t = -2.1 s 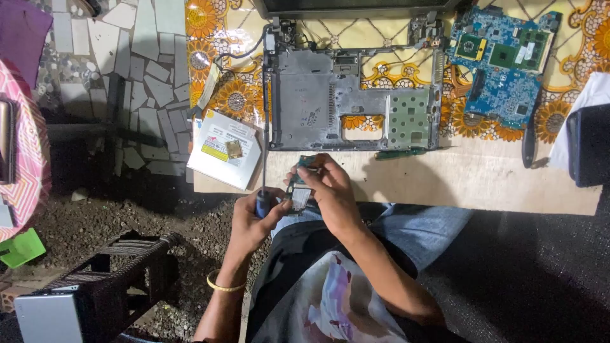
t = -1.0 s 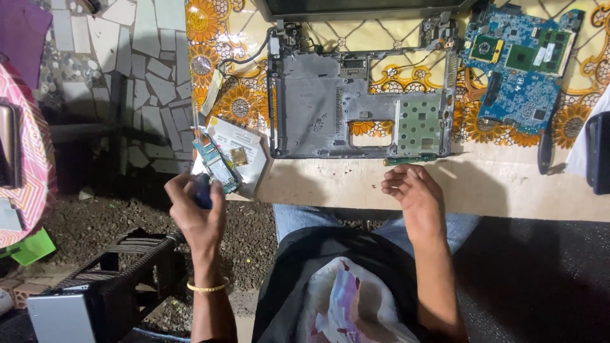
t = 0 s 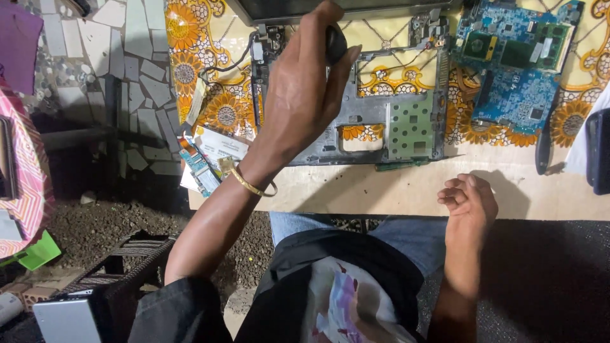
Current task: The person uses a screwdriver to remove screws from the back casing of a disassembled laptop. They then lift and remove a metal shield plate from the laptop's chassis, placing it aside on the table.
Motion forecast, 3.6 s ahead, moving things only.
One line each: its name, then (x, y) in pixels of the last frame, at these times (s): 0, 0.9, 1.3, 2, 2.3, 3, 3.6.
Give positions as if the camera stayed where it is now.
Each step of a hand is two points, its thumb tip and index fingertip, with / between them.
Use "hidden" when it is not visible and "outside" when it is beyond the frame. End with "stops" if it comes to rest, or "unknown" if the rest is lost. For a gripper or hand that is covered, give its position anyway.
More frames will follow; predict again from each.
dark blue-handled screwdriver: (335, 45) (343, 52) (344, 57) (381, 55) (362, 52) hidden hidden
left hand: (354, 50)/(338, 21) (363, 60)/(349, 37) (362, 62)/(349, 42) (396, 61)/(398, 21) (403, 44)/(351, 39) (442, 52)/(391, 43) (426, 40)/(408, 31)
right hand: (468, 180)/(462, 179) (465, 176)/(458, 176) (465, 176)/(458, 177) (463, 174)/(456, 174) (458, 170)/(456, 169) (450, 58)/(411, 43) (418, 16)/outside

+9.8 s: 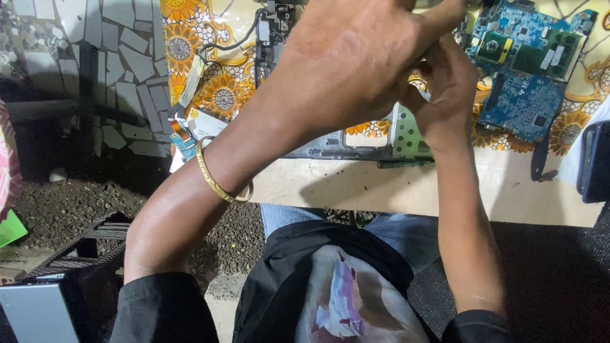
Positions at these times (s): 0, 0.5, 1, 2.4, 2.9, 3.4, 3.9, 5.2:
dark blue-handled screwdriver: (431, 50) (423, 49) (412, 48) (315, 46) (324, 21) (328, 18) (399, 116) (374, 8)
right hand: (385, 74)/(405, 39) (400, 84)/(406, 77) (404, 98)/(427, 115) (408, 190)/(412, 180) (422, 181)/(426, 173) (425, 179)/(429, 171) (427, 180)/(429, 173) (344, 48)/outside

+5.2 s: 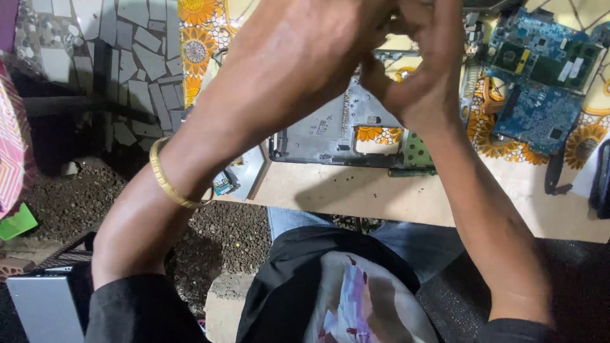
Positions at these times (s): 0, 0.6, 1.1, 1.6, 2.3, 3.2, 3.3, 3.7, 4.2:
dark blue-handled screwdriver: (393, 21) (373, 26) (382, 34) (365, 26) (357, 44) (347, 49) (351, 44) (360, 44) (362, 48)
right hand: (360, 60)/outside (368, 67)/outside (355, 63)/outside (365, 63)/outside (362, 72)/outside (341, 72)/outside (339, 71)/outside (344, 72)/outside (348, 68)/outside

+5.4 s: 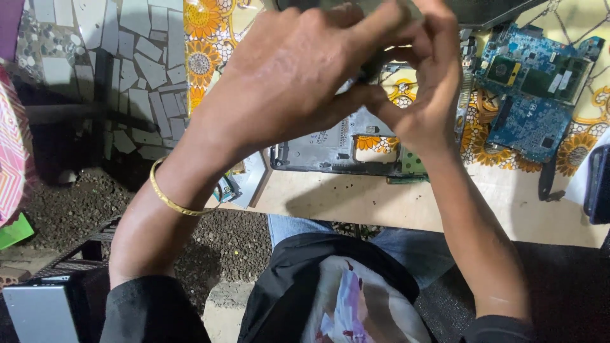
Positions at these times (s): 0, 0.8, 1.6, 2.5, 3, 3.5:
dark blue-handled screwdriver: (370, 69) (372, 64) (373, 67) (343, 103) (346, 55) (384, 40)
left hand: (376, 88)/(380, 26) (376, 79)/(381, 40) (396, 74)/(352, 54) (379, 129)/(331, 84) (377, 87)/(350, 33) (393, 57)/(384, 31)
right hand: (371, 98)/(414, 4) (371, 94)/(397, 3) (368, 109)/(366, 111) (419, 203)/(425, 193) (427, 202)/(433, 190) (436, 195)/(437, 190)

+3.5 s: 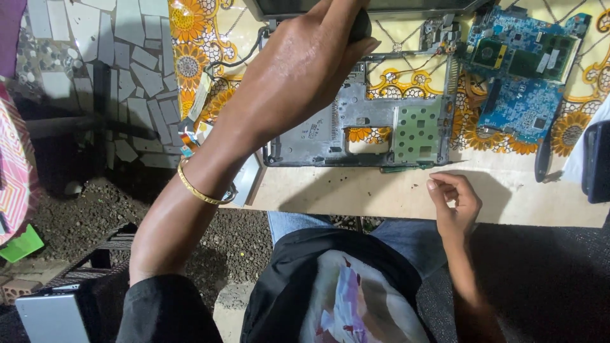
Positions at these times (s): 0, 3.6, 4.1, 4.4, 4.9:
dark blue-handled screwdriver: (358, 27) (379, 6) (382, 5) (380, 8) (385, 20)
right hand: (431, 182)/(432, 177) (362, 30)/outside (376, 57)/outside (370, 65)/outside (357, 37)/outside

